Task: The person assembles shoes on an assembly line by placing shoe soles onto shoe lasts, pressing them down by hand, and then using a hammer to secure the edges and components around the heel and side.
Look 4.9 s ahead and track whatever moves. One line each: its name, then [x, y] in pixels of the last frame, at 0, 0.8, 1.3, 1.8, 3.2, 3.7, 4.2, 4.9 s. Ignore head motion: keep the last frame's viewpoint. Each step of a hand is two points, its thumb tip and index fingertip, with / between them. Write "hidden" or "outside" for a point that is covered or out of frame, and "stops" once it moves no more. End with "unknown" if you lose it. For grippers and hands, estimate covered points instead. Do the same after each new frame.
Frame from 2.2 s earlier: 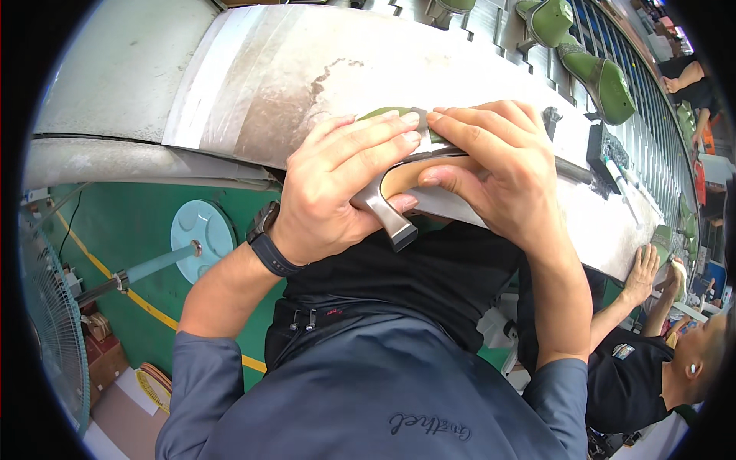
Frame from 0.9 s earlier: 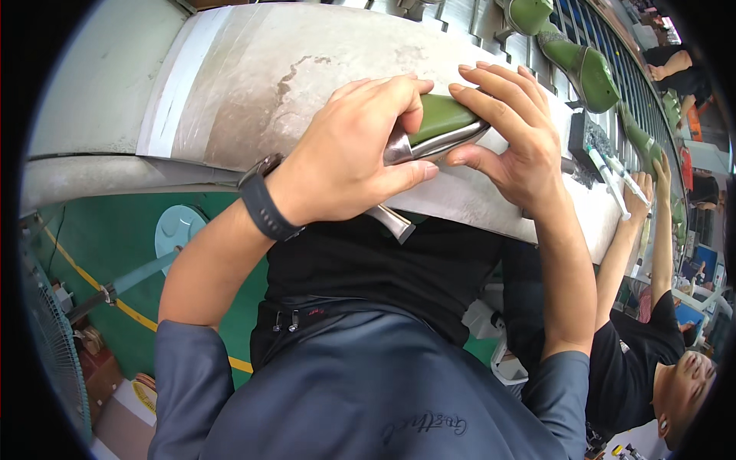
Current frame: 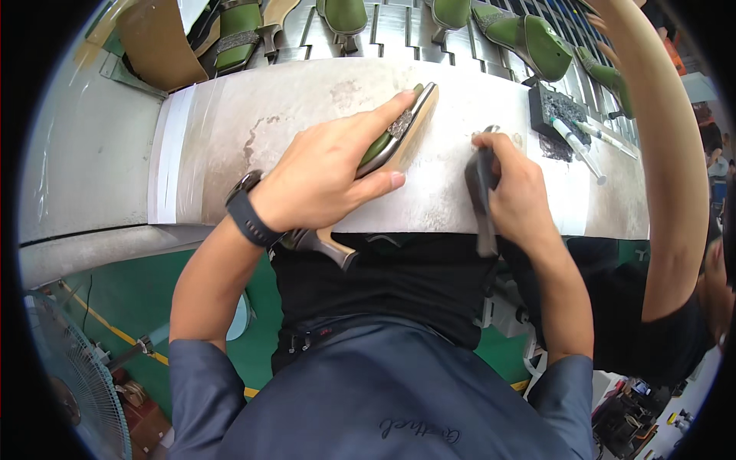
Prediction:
silver heeled sandal on green last: [368, 161] [359, 156] [358, 168] [362, 166] [350, 171] [353, 167] [365, 164] [348, 97]
dark cobbler's hammer: [483, 190] [471, 176] [498, 88] [506, 88] [379, 250] [387, 254] [487, 121] [589, 179]
left hand: [393, 172]/[404, 91] [386, 177]/[420, 99] [390, 177]/[406, 81] [392, 177]/[403, 86] [353, 156]/[361, 125] [354, 151]/[357, 118] [391, 174]/[389, 98] [412, 138]/outside
right hand: [487, 178]/[474, 143] [452, 168]/[449, 142] [466, 70]/[457, 71] [478, 72]/[465, 73] [360, 250]/[363, 215] [358, 249]/[356, 214] [449, 104]/[443, 94] [561, 166]/[537, 106]

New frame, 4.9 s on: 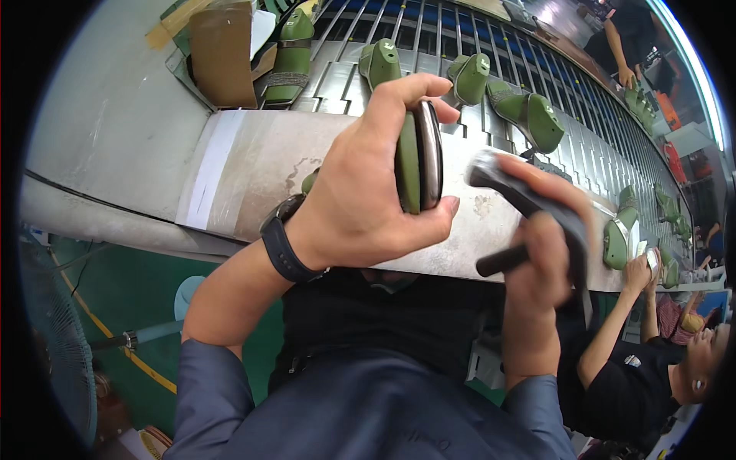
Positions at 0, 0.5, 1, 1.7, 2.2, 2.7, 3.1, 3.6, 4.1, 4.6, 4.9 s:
silver heeled sandal on green last: [408, 161] [392, 214] [350, 208] [346, 211] [345, 209] [348, 208] [350, 212] [352, 216] [351, 211] [348, 210] [321, 191]
dark cobbler's hammer: [546, 219] [563, 218] [453, 280] [452, 267] [431, 348] [452, 296] [465, 227] [446, 200] [441, 173] [442, 162] [453, 205]
left hand: [441, 193]/[440, 85] [448, 232]/[473, 156] [390, 274]/[356, 235] [366, 257]/[360, 244] [367, 254]/[360, 237] [366, 258]/[362, 244] [373, 264]/[366, 255] [378, 284]/[374, 269] [376, 273]/[372, 260] [375, 267]/[368, 257] [307, 259]/[284, 221]
right hand: [530, 213]/[520, 178] [542, 230]/[530, 183] [432, 271]/[422, 259] [403, 265]/[401, 236] [372, 327]/[367, 299] [397, 291]/[397, 257] [408, 222]/[401, 210] [395, 186]/[393, 173] [386, 171]/[383, 165] [382, 175]/[385, 174] [454, 209]/[439, 172]

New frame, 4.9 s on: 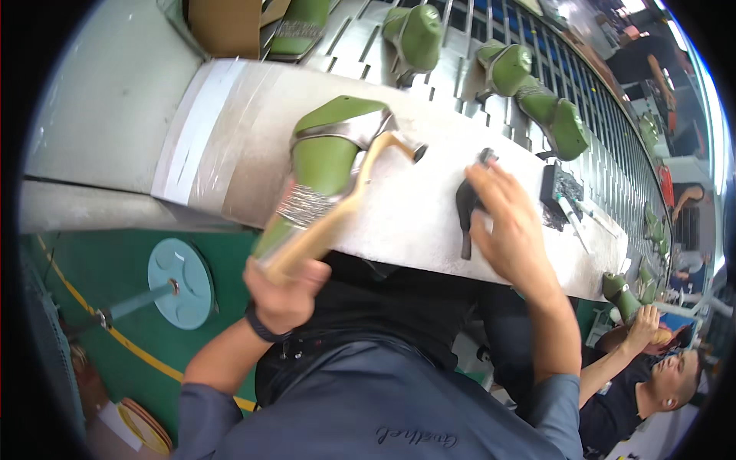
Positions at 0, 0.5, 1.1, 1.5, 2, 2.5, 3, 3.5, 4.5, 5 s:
silver heeled sandal on green last: [328, 170] [441, 142] [456, 52] stops
dark cobbler's hammer: [469, 201] [492, 202] [524, 203] stops
tan shoe sole: [274, 11] [274, 11] [274, 11] [274, 11] [279, 8] [416, 46] [445, 110] [430, 113] [472, 151] [481, 144]
second silver sandal on green last: hidden hidden outside outside outside outside outside outside [341, 160] [353, 166]
left hand: [311, 254]/[282, 205] [313, 185]/[302, 156] [327, 49]/[298, 18] [350, 4]/outside [268, 22]/[260, 9] [379, 35]/[388, 25] outside outside [304, 215]/[260, 162] [276, 209]/[258, 176]
right hand: [477, 210]/[469, 170] [528, 205]/[469, 155] [464, 86]/[479, 75] [434, 109]/[432, 109] [432, 110]/[429, 111] [444, 96]/[425, 93] [430, 125]/[421, 121] [419, 128]/[413, 122] [472, 175]/[477, 166] [445, 168]/[443, 202]

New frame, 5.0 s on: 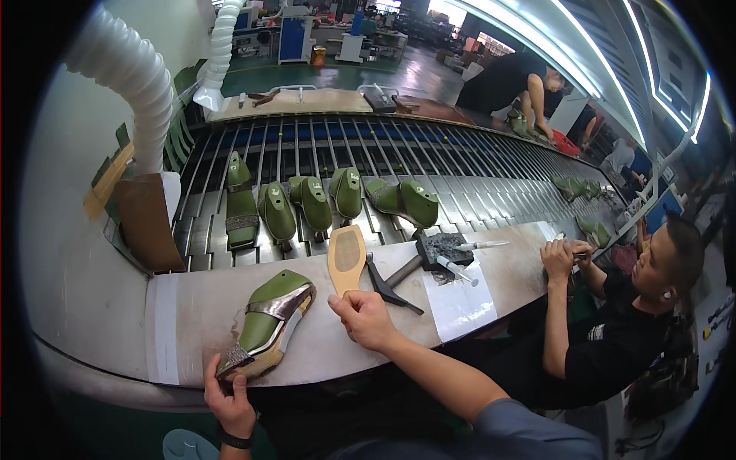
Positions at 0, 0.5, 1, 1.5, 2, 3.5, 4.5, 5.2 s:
tan shoe sole: [346, 267] [344, 271] [378, 379] [384, 353] [331, 366] [343, 374] [349, 312] [336, 359]
second silver sandal on green last: [268, 325] [243, 331] [247, 335] [290, 348] [273, 372] [300, 373] [320, 330] [296, 372]
left hand: [240, 371]/[219, 353] [195, 305]/[185, 284] [199, 300]/[202, 263] [275, 311]/[264, 260] [270, 381]/[302, 289] [299, 340]/[338, 299] [352, 342]/[316, 262] [278, 328]/[311, 320]
right hand: [331, 297]/[345, 320] [334, 305]/[344, 306] [389, 379]/[374, 380] [382, 365]/[358, 364] [335, 385]/[318, 389] [349, 388]/[340, 392] [369, 312]/[348, 314] [343, 380]/[338, 375]

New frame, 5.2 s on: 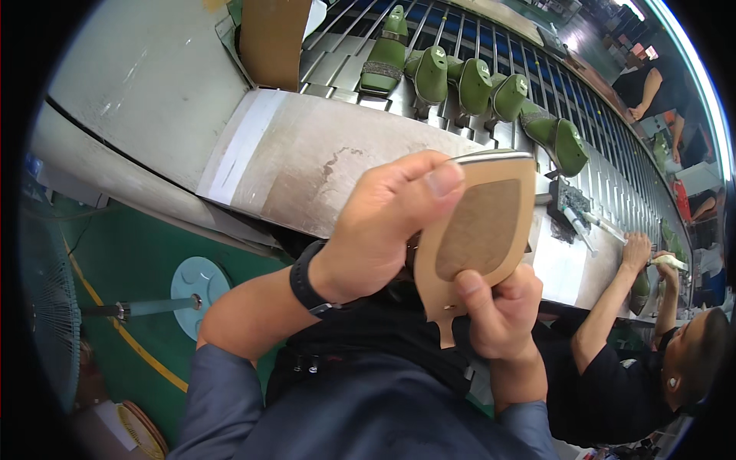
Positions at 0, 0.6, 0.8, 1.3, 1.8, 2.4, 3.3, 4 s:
tan shoe sole: [471, 242] [342, 271] [346, 270] [367, 240] [474, 185] [504, 199] [439, 252] [438, 260]
second silver sandal on green last: [431, 230] [378, 238] [379, 238] [395, 212] [432, 195] [522, 168] [414, 232] [417, 238]
left hand: [441, 162]/[472, 180] [305, 192]/[347, 188] [328, 194]/[347, 180] [360, 133]/[369, 136] [517, 86]/[493, 82] [556, 105]/[561, 92] [436, 127]/[452, 158] [440, 134]/[462, 166]
right hand: [456, 272]/[448, 264] [369, 298]/[399, 302] [369, 293]/[399, 298] [387, 270]/[412, 279] [483, 202]/[451, 207] [524, 166]/[528, 136] outside [482, 237]/[503, 183]

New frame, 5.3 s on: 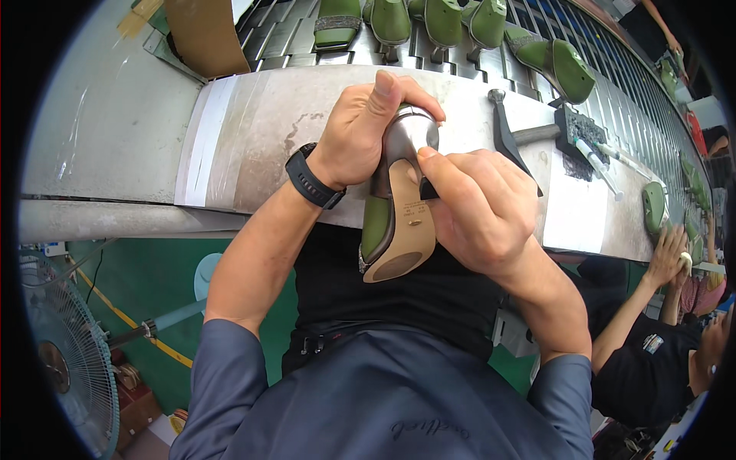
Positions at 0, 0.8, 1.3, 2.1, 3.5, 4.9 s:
tan shoe sole: [408, 224] [446, 189] [449, 196] [443, 191] [415, 190] [431, 200]
second silver sandal on green last: [388, 190] [412, 179] [416, 182] [412, 182] [390, 180] [389, 185]
left hand: [382, 70]/[437, 118] [454, 58]/[451, 80] [461, 68]/[444, 87] [452, 62]/[440, 88] [394, 226]/[388, 157] [389, 211]/[400, 173]
right hand: [431, 176]/[430, 149] [436, 111]/[472, 111] [430, 121]/[438, 108] [434, 168]/[428, 150] [414, 210]/[409, 139] [414, 216]/[406, 160]

